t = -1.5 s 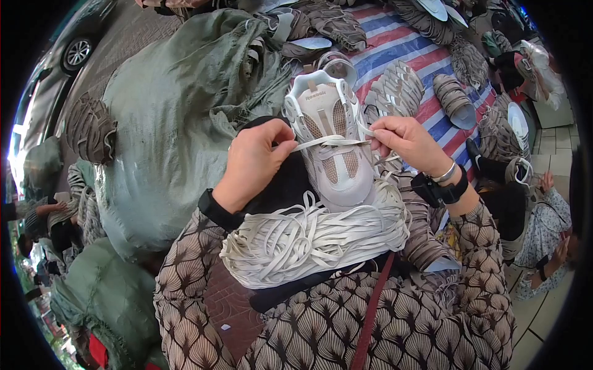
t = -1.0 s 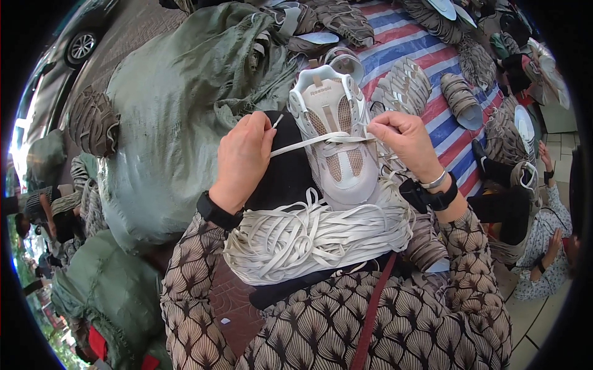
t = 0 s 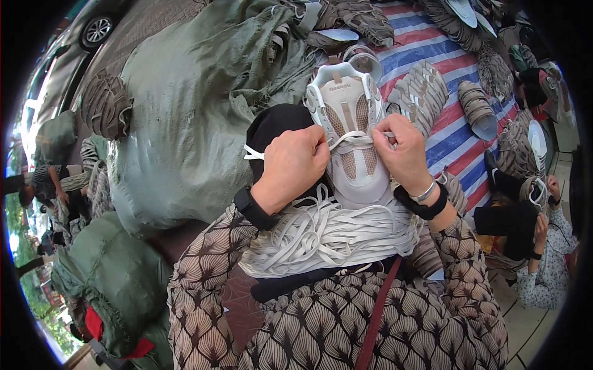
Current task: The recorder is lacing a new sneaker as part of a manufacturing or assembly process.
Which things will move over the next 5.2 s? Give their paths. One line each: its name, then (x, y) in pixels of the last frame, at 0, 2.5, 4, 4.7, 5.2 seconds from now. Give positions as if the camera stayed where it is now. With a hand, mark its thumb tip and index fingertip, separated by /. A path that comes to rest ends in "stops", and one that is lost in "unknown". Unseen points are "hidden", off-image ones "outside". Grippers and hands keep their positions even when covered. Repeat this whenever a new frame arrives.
flat white shoelace: (352, 139) (357, 153) (357, 143) (348, 152) (355, 154)
left hand: (324, 145)/(318, 147) outside (334, 148)/(330, 143) (329, 154)/(333, 150) (335, 160)/(335, 152)
right hand: (376, 135)/(381, 135) outside outside outside outside

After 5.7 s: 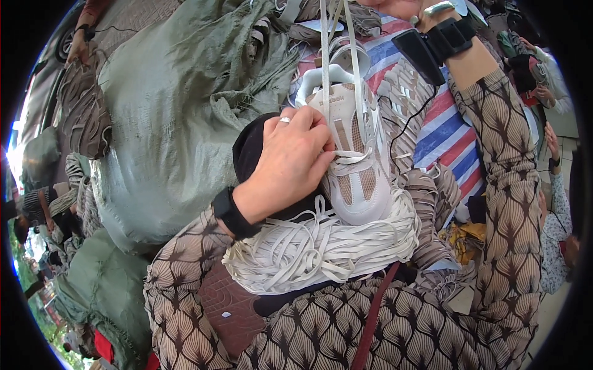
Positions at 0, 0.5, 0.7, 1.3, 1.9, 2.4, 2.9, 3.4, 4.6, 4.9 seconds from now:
flat white shoelace: (350, 159) (359, 156) (362, 122) (369, 141) (358, 150) (357, 155) (345, 145) (356, 142) (355, 148) (354, 149)
left hand: (331, 163)/(329, 156) (334, 164)/(344, 148) (341, 162)/(353, 150) (345, 190)/(364, 173) (349, 74)/(355, 93) (298, 58)/(261, 78) (191, 160)/(182, 172) (99, 216)/(100, 209) (317, 148)/(312, 149) (324, 148)/(317, 148)
right hand: outside outside outside outside outside (317, 110)/(322, 127) (474, 9)/(461, 1) (563, 117)/(561, 111) (387, 131)/(391, 131) (380, 133)/(384, 133)

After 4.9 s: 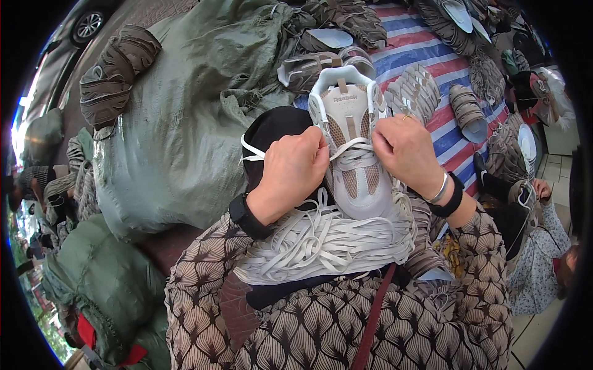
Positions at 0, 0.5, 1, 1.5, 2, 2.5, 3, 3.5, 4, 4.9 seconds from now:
left hand: (324, 149)/(318, 149) (323, 159)/(316, 149) (328, 142)/(322, 142) (333, 83)/(327, 88) (356, 37)/(363, 45) outside (332, 146)/(333, 139) (335, 148)/(338, 137) (328, 141)/(326, 134) (301, 166)/(312, 155)
right hand: (378, 138)/(382, 139) (389, 147)/(380, 136) (353, 58)/(354, 68) (353, 68)/(343, 79) outside outside outside/(337, 4) outside outside/(323, 6) outside/(306, 17)

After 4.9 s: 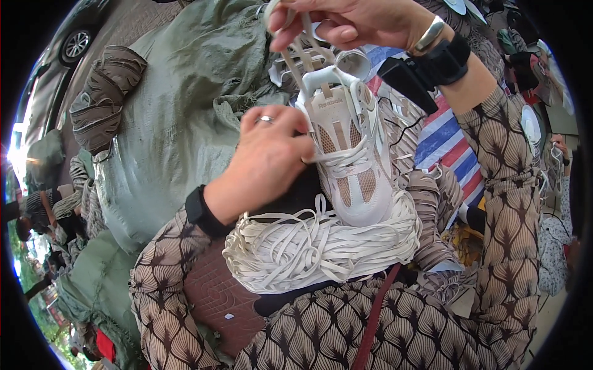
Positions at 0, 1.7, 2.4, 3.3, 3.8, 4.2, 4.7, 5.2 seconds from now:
flat white shoelace: (346, 158) (349, 157) (348, 145) (350, 149) stops
left hand: (300, 173)/(309, 161) outside (109, 198)/(111, 192) (310, 151)/(312, 158) (257, 172)/(257, 162) (291, 136)/(291, 132) (312, 151)/(306, 151) (317, 147)/(309, 152)
right hand: outside/(286, 16) (355, 97)/(337, 92) (538, 96)/(537, 95) (397, 114)/(389, 119) (387, 127)/(389, 129) (378, 128)/(383, 127) stops

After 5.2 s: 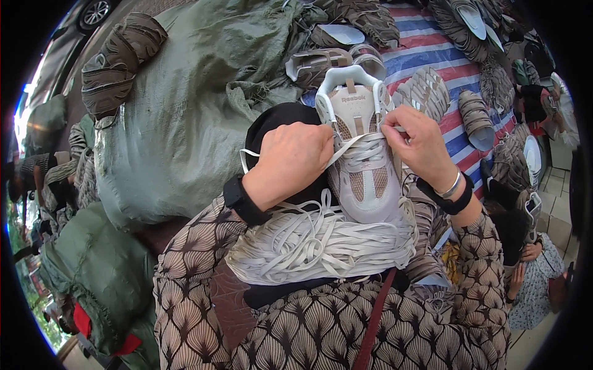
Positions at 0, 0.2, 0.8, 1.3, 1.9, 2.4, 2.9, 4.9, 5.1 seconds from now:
flat white shoelace: (361, 148) (358, 150) (360, 149) (363, 147) (363, 155) (366, 152) (356, 149) (373, 150) (368, 156)
left hand: (327, 142)/(318, 146) (319, 141)/(323, 128) (346, 85)/(343, 85) (344, 11)/(353, 26) (328, 5)/(329, 7) (350, 148)/(344, 142) (331, 139)/(328, 135) (361, 147)/(366, 137) (372, 137)/(369, 124)
right hand: (388, 131)/(391, 126) (388, 126)/(386, 109) (354, 63)/(353, 67) outside outside outside outside outside outside

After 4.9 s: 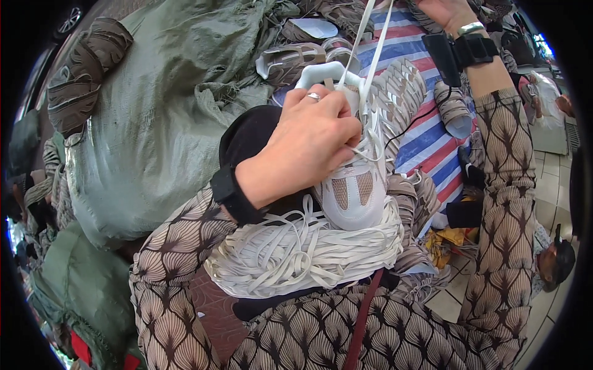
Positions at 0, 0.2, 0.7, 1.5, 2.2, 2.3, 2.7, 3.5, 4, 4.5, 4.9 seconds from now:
beige and white Reebok sneaker: (348, 148) (347, 150) (345, 155) (340, 156) (325, 149) (329, 151) (334, 150) (346, 160) stops
flat white shoelace: (357, 153) (351, 160) (377, 147) (344, 155) (352, 162) (366, 152) (325, 171) (347, 157) (353, 175) (341, 168) (341, 162)
left hand: (344, 151)/(349, 140) (355, 139)/(352, 126) (365, 163)/(380, 146) (331, 106)/(329, 95) (357, 185)/(352, 176) (361, 182)/(364, 172) (313, 95)/(307, 78) (436, 47)/(431, 83) (351, 134)/(340, 152) (261, 93)/(252, 35) (337, 107)/(327, 110)
right hand: outside outside outside outside outside outside outside outside (394, 103)/(402, 141) (304, 131)/(333, 147) (334, 125)/(354, 146)

